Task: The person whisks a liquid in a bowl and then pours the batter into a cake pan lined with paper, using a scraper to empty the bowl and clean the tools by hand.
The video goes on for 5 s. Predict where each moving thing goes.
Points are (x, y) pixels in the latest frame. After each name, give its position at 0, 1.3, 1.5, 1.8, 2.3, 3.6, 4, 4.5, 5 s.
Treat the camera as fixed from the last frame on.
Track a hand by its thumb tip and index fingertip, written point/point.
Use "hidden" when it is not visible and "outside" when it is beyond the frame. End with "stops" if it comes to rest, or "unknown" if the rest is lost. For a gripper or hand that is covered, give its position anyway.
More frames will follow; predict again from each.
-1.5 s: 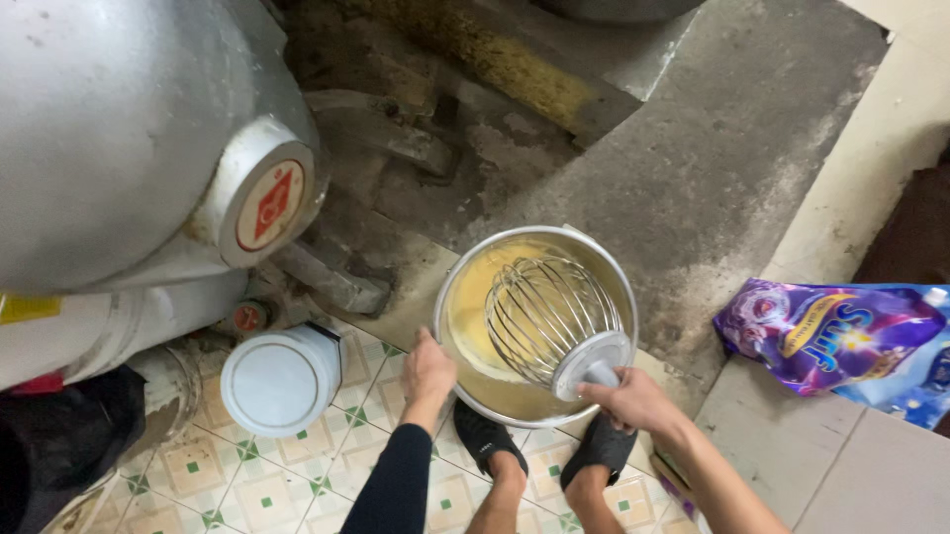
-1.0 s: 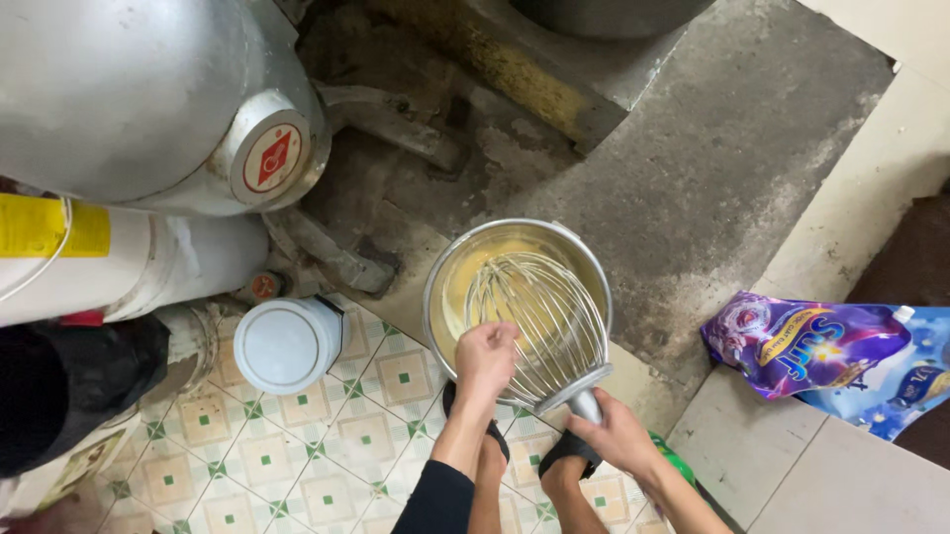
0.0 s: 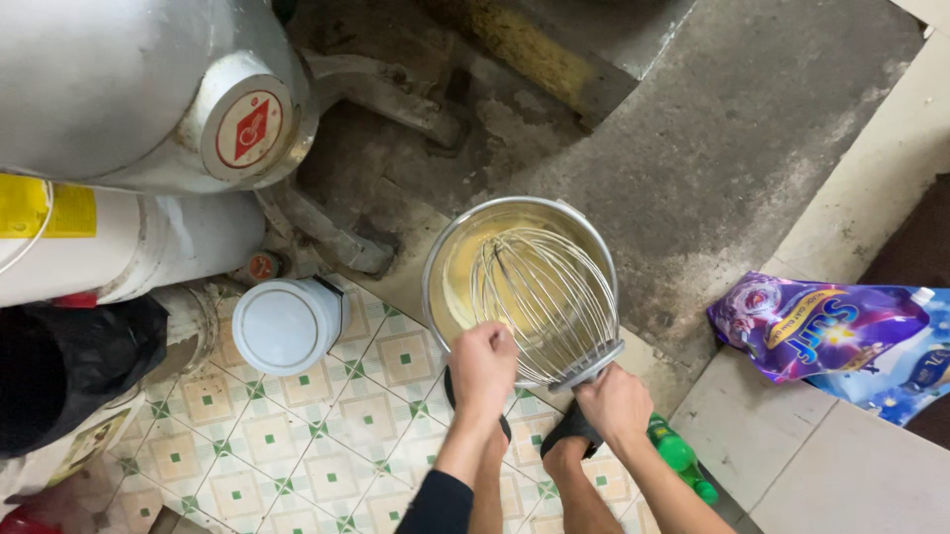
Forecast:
large metal wire whisk: (549, 316) (568, 339) (562, 325) (557, 318) (559, 308) (575, 343) (559, 309) (582, 337) (554, 315)
left hand: (502, 331)/(504, 339) (491, 292)/(484, 296) (487, 300)/(483, 315) (493, 313)/(506, 315) (494, 316)/(503, 330) (483, 280)/(482, 287) (522, 327)/(529, 339) (484, 273)/(484, 284) (541, 330)/(552, 342)
right hand: (587, 381)/(602, 380) (617, 408)/(632, 404) (588, 392)/(609, 396) (587, 392)/(594, 391) (580, 388)/(584, 391) (624, 416)/(612, 402) (569, 395)/(581, 409) (624, 423)/(621, 417) (575, 385)/(600, 388)

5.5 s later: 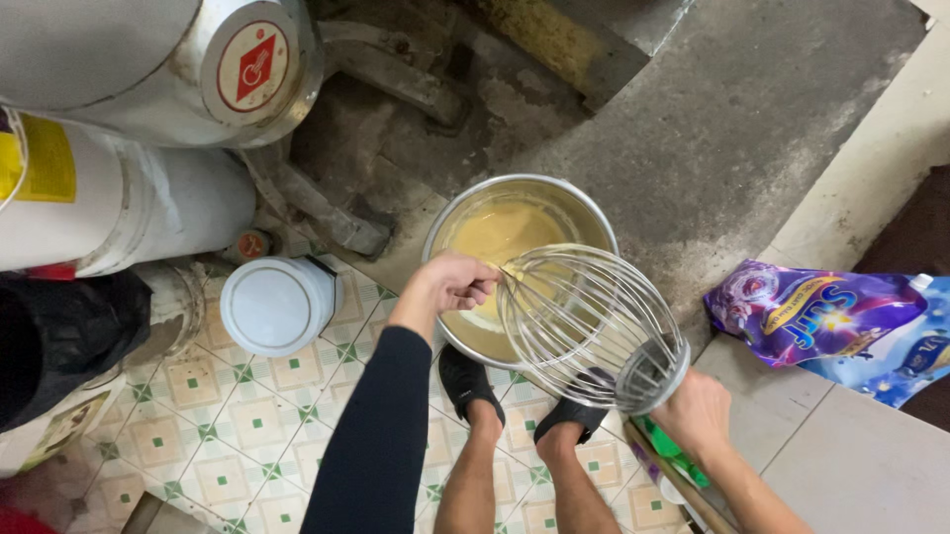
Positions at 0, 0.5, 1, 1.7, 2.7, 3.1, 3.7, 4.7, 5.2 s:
large metal wire whisk: (594, 332) (568, 306) (581, 327) (562, 307) (572, 333) (557, 302) (575, 315) (580, 323) (561, 319)
left hand: (494, 271)/(495, 281) (519, 323)/(531, 333) (504, 289)/(511, 302) (504, 293)/(514, 303) (495, 280)/(498, 286) (526, 325)/(526, 343) (504, 273)/(505, 295) (509, 256)/(511, 268) (493, 283)/(500, 295)
right hand: (639, 393)/(666, 386) (582, 378)/(604, 384) (612, 399)/(628, 401) (579, 380)/(597, 387) (621, 407)/(610, 397) (555, 378)/(564, 397) (591, 400)/(598, 411) (611, 395)/(627, 401) (587, 399)/(607, 400)

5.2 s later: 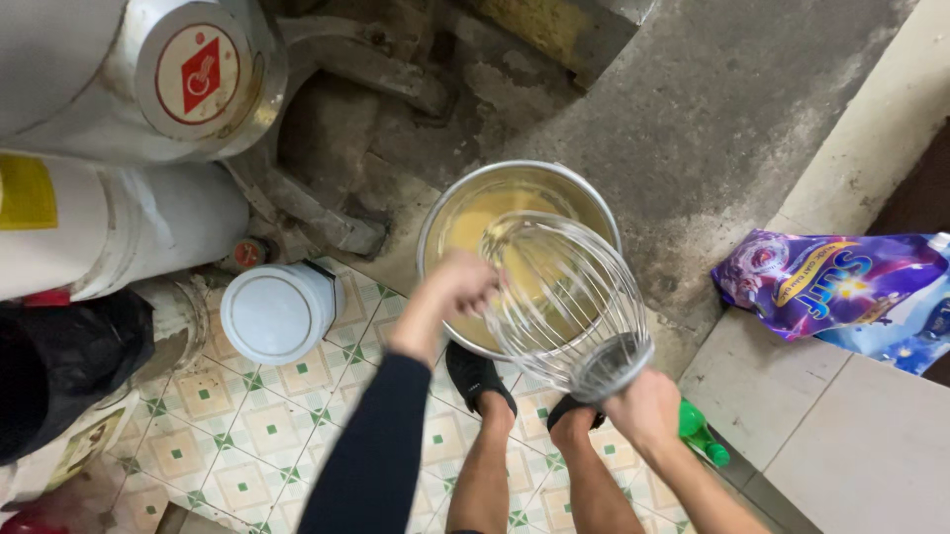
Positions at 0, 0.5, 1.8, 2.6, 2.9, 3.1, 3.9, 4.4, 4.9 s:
large metal wire whisk: (568, 309) (557, 290) (576, 329) (568, 325) (560, 302) (567, 304) (550, 304) (573, 322) (561, 307)
left hand: (496, 278)/(504, 289) (523, 312)/(529, 330) (482, 262)/(485, 274) (487, 270)/(483, 280) (516, 315)/(518, 328) (512, 301)/(513, 315) (520, 316)/(530, 327) (495, 287)/(500, 300) (503, 298)/(502, 306)
right hand: (600, 388)/(621, 388) (566, 370)/(588, 373) (627, 402)/(631, 392) (606, 398)/(606, 377) (563, 390)/(575, 402) (576, 394)/(575, 398) (546, 392)/(551, 404) (613, 394)/(635, 399) (582, 377)/(611, 386)

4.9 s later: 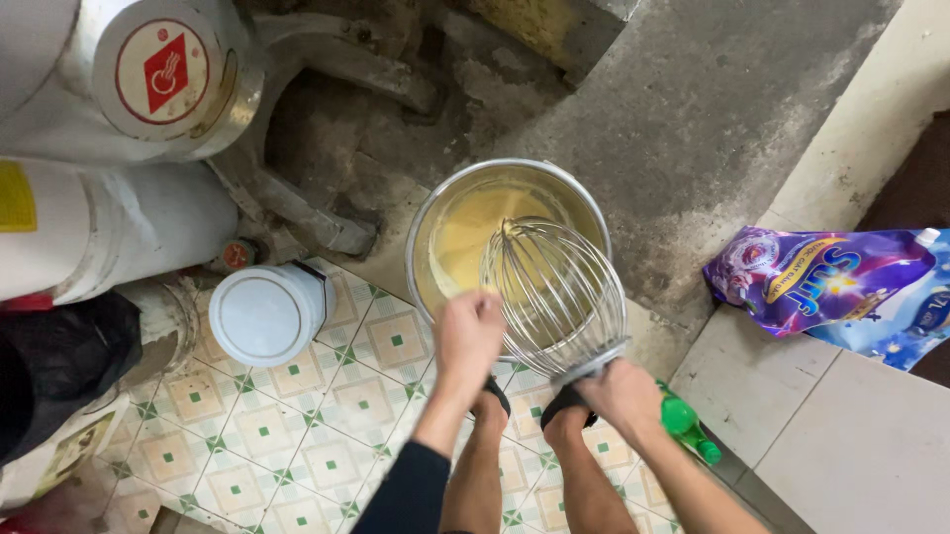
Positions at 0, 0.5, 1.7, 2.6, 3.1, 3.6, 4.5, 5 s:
large metal wire whisk: (555, 304) (564, 329) (556, 305) (552, 306) (571, 334) (549, 312) (563, 319) (563, 311)
left hand: (495, 296)/(495, 305) (484, 276)/(478, 287) (497, 314)/(500, 322) (512, 329)/(522, 333) (485, 283)/(477, 295) (496, 300)/(504, 309) (481, 304)/(487, 315) (482, 284)/(493, 286)
right hand: (578, 374)/(607, 382) (611, 399)/(632, 399) (571, 389)/(577, 394) (560, 390)/(563, 402) (602, 416)/(602, 414) (561, 396)/(560, 396) (577, 407)/(567, 408) (580, 402)/(585, 416)

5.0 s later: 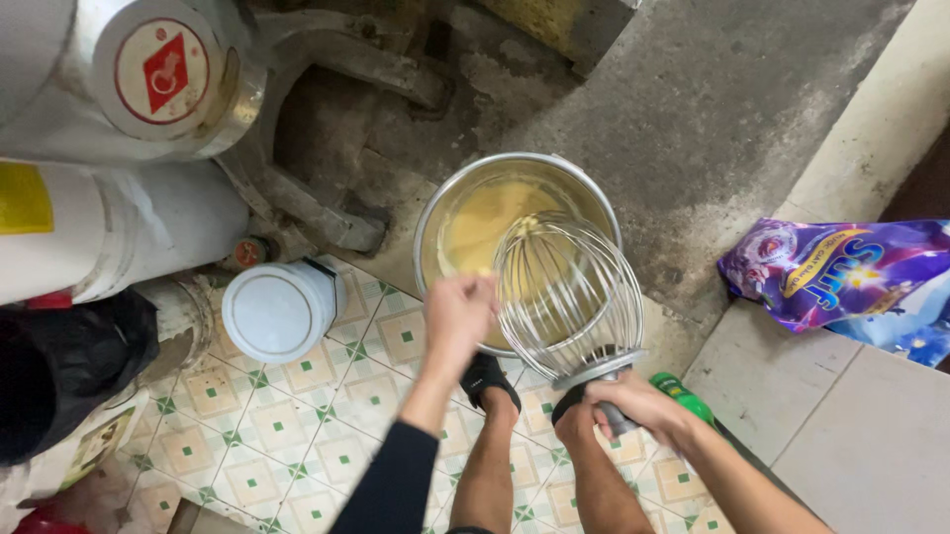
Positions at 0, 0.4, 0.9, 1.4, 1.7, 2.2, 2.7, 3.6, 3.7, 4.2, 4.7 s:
large metal wire whisk: (572, 306) (545, 299) (581, 336) (556, 306) (584, 328) (561, 296) (595, 310) (602, 314) (605, 323) (561, 307) (527, 267)
left hand: (490, 278)/(501, 280) (539, 324)/(546, 341) (493, 280)/(489, 291) (518, 319)/(525, 328) (490, 269)/(489, 283) (535, 315)/(540, 335) (493, 255)/(495, 269) (476, 238)/(476, 258) (484, 222)/(489, 242) (440, 251)/(442, 248) (407, 183)/(405, 187)
right hand: (588, 396)/(593, 411) (556, 382)/(572, 373) (631, 400)/(644, 382) (578, 385)/(603, 381) (641, 396)/(648, 382) (583, 373)/(601, 372) (638, 392)/(643, 404) (639, 404)/(656, 408) (640, 404)/(656, 416) (583, 378)/(609, 395) (557, 326)/(598, 334)

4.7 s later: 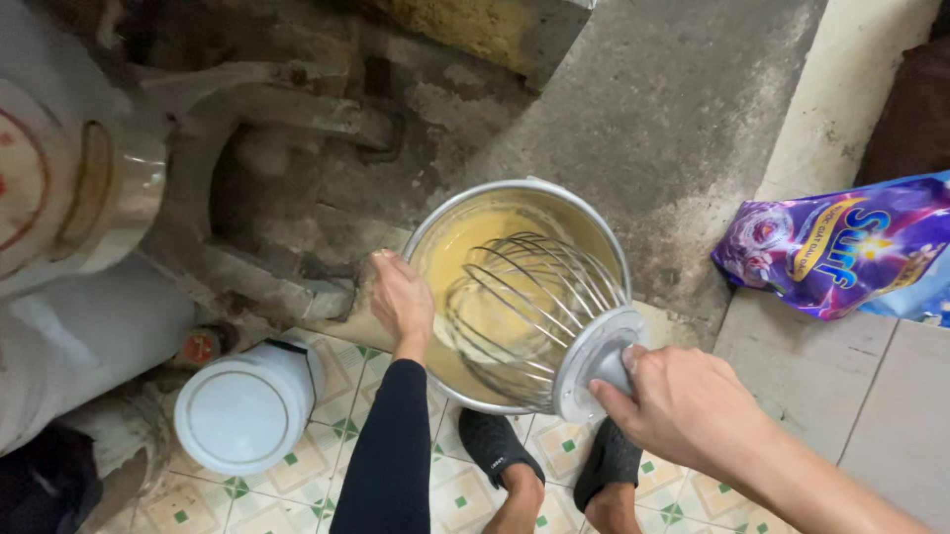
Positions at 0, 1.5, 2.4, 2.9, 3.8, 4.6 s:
large metal wire whisk: (552, 326) (590, 323) (581, 317) (569, 321) (580, 327) (638, 336)
left hand: (396, 256)/(393, 260) (404, 266)/(406, 272) (415, 261)/(415, 268) (413, 262)/(414, 269) (422, 262)/(420, 267) (461, 257)/(472, 262)
right hand: (605, 387)/(648, 384) (612, 365)/(661, 374) (624, 364)/(675, 375) (623, 369)/(669, 372) (630, 379)/(687, 382) (740, 410)/(752, 353)

